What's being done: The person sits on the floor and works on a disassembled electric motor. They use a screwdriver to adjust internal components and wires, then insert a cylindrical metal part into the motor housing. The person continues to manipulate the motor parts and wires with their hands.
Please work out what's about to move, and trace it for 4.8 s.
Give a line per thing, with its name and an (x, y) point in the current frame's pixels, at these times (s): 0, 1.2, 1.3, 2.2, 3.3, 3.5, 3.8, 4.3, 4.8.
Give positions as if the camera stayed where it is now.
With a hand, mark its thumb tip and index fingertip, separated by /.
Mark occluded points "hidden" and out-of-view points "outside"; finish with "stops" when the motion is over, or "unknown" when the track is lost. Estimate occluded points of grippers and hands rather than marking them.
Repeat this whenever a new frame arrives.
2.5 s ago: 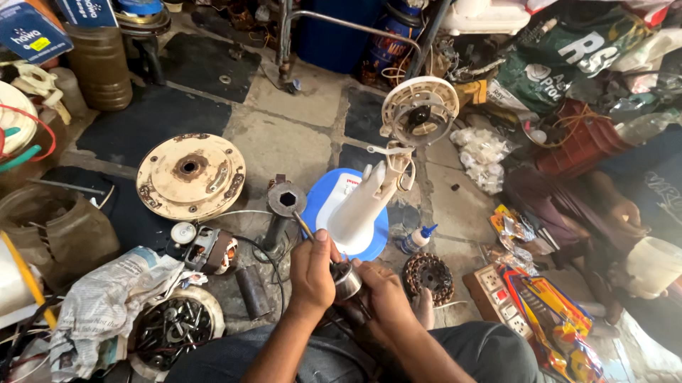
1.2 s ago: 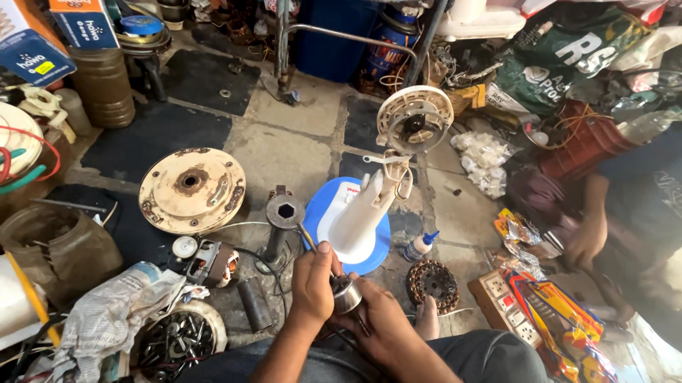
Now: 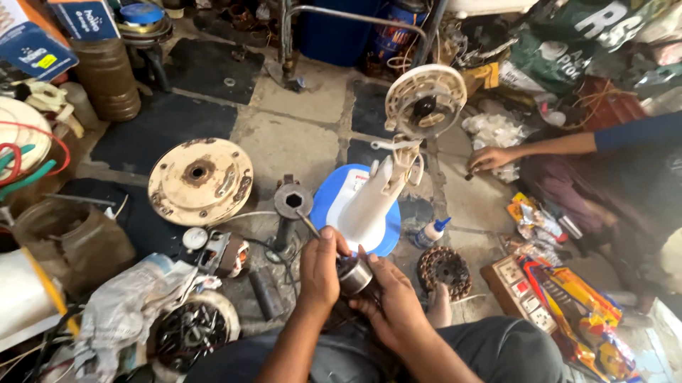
small piece of sandpaper: (361, 253) (363, 255) (365, 255) (375, 251) (358, 256) (358, 242) (364, 245) hidden hidden
left hand: (325, 234)/(343, 256) (329, 232)/(346, 259) (327, 230)/(346, 256) (329, 231)/(346, 256) (309, 224)/(332, 246) (317, 227)/(336, 252) (317, 230)/(338, 254) (313, 229)/(334, 248) (336, 238)/(349, 266)
right hand: (377, 260)/(359, 257) (367, 263)/(366, 263) (361, 284)/(359, 274) (370, 261)/(365, 266) (365, 273)/(364, 266) (361, 246)/(354, 259) (368, 256)/(362, 267) (375, 278)/(373, 263) (366, 290)/(353, 278)

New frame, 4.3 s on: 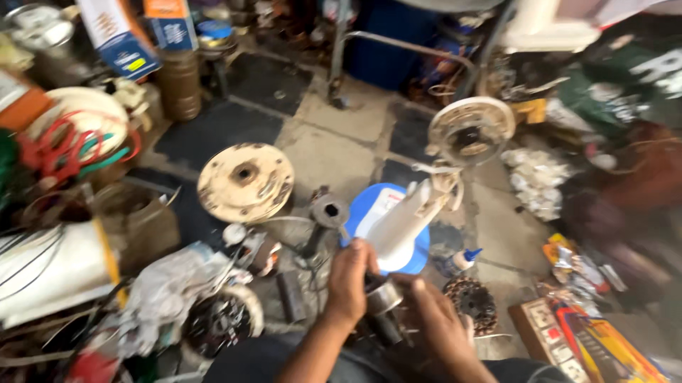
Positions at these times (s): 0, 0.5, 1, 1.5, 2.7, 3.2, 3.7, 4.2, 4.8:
metal rotor with shaft: (382, 295) (395, 306) (422, 322) (453, 324) (459, 326) (466, 351) (423, 330) hidden hidden
square stator with copper windings and wires: (263, 253) (263, 253) (263, 253) (266, 258) (244, 252) (321, 273) (377, 296) (432, 327) (415, 320)
grey metal motor end cover: (247, 249) (247, 249) (247, 249) hidden hidden (359, 291) (389, 260) (432, 299) (489, 351)
left hand: (355, 245)/(371, 267) (377, 257)/(385, 286) (410, 295)/(404, 290) (263, 287)/(252, 228) (253, 285)/(243, 221) (340, 295)/(325, 254) (417, 326)/(360, 272) (474, 375)/(418, 300) outside/(417, 299)
right hand: (405, 303)/(404, 287) (398, 312)/(385, 299) (445, 316)/(420, 310) (448, 322)/(444, 321) (481, 330)/(456, 323) (485, 349)/(463, 344) (414, 321)/(416, 326) (436, 326)/(435, 310) outside/(454, 311)

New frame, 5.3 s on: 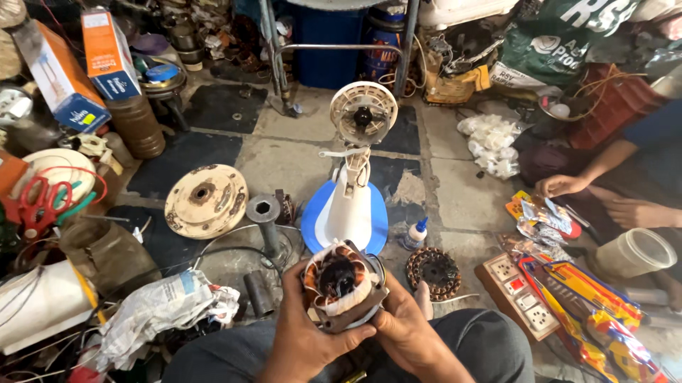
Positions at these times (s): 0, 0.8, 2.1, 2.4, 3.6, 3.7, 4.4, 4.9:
square stator with copper windings and wires: (341, 285) (350, 300) (370, 307) (387, 280) (362, 185) (371, 189) (371, 154) (301, 203)
grey metal motor end cover: (371, 279) (328, 302) (299, 259) hidden hidden hidden hidden hidden
left hand: (371, 330)/(321, 261) (350, 334)/(323, 262) (289, 301)/(293, 259) (240, 288)/(217, 242) (347, 106)/(335, 129) (368, 104)/(354, 128) (361, 163)/(348, 122) (330, 236)/(300, 191)
right hand: (380, 313)/(355, 263) (360, 302)/(351, 293) (392, 283)/(357, 283) (390, 274)/(384, 259) (382, 181)/(381, 95) (383, 176)/(376, 133) (389, 153)/(380, 126) (397, 189)/(390, 187)

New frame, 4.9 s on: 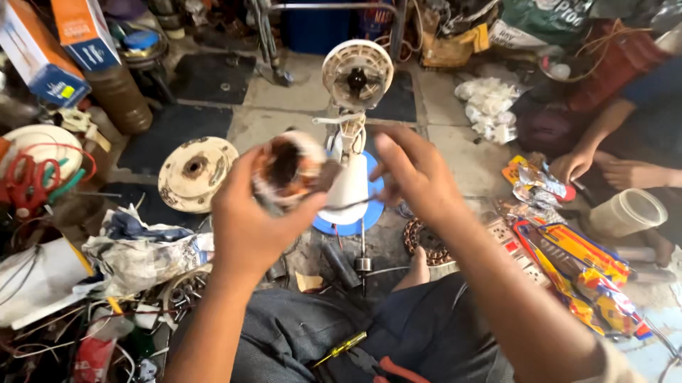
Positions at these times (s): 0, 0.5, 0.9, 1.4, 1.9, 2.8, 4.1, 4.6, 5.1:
metal rotor with shaft: (363, 265) (359, 269) (363, 253) (307, 223) (280, 226) (277, 229) (494, 212) (510, 239) (504, 243)
square stator with copper windings and wires: (291, 170) (279, 239) (283, 233) (297, 233) (295, 230) (295, 230) (302, 226) (301, 233) (300, 238)
left hand: (322, 202)/(290, 158) (244, 234)/(290, 227) (256, 230)/(299, 228) (267, 231)/(306, 228) (269, 226)/(307, 227) (267, 225)/(306, 222) (275, 215)/(312, 214) unknown
right hand: (391, 157)/(385, 156) (358, 251)/(364, 249) (365, 241)/(370, 242) (345, 224)/(344, 213) (314, 230)/(313, 222) (306, 234)/(305, 224) (531, 201)/(500, 177) (517, 233)/(504, 212) (514, 230)/(502, 208)

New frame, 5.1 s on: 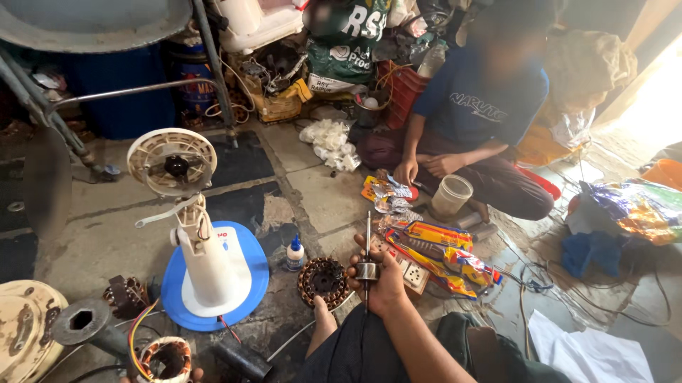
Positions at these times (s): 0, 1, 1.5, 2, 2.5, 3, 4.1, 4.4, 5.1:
metal rotor with shaft: (367, 271) (359, 264) (358, 261) (413, 246) (424, 248) (382, 252) (380, 274) (381, 270) (319, 307)
square stator with copper windings and wires: (165, 363) (172, 351) hidden hidden hidden hidden hidden hidden (188, 339)
left hand: (117, 366)/(164, 343) (137, 348)/(177, 327) unknown
right hand: (372, 253)/(357, 236) (368, 247)/(351, 242) (350, 260)/(357, 238) (397, 241)/(429, 202) (396, 262)/(434, 211) (394, 237)/(380, 223) (391, 245)/(368, 253) (391, 242)/(369, 247) (333, 280)/(300, 308)

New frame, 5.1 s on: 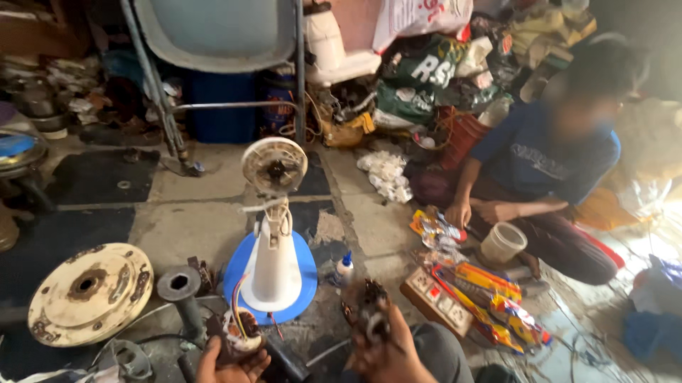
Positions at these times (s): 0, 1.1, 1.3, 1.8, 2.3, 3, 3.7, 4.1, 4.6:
metal rotor with shaft: (372, 322) (383, 283) (404, 285) (323, 337) (260, 354) (341, 351) hidden hidden hidden
square stator with copper windings and wires: (238, 333) (234, 361) (237, 346) (253, 354) (250, 355) (245, 349) (274, 373) (281, 369) (295, 347)
left hand: (209, 340)/(244, 328) (195, 354)/(246, 342) (252, 350)/(232, 330) (269, 363)/(227, 334) (266, 371)/(235, 333) (267, 362)/(223, 334) outside/(261, 348) (289, 382)/(264, 329) (283, 368)/(271, 317)
right hand: (387, 300)/(354, 320) (401, 268)/(387, 271) (417, 271)/(404, 271) (313, 368)/(316, 318) (255, 380)/(257, 336) (327, 377)/(327, 348) (291, 370)/(292, 332) (290, 361)/(291, 344) (306, 349)/(301, 331)

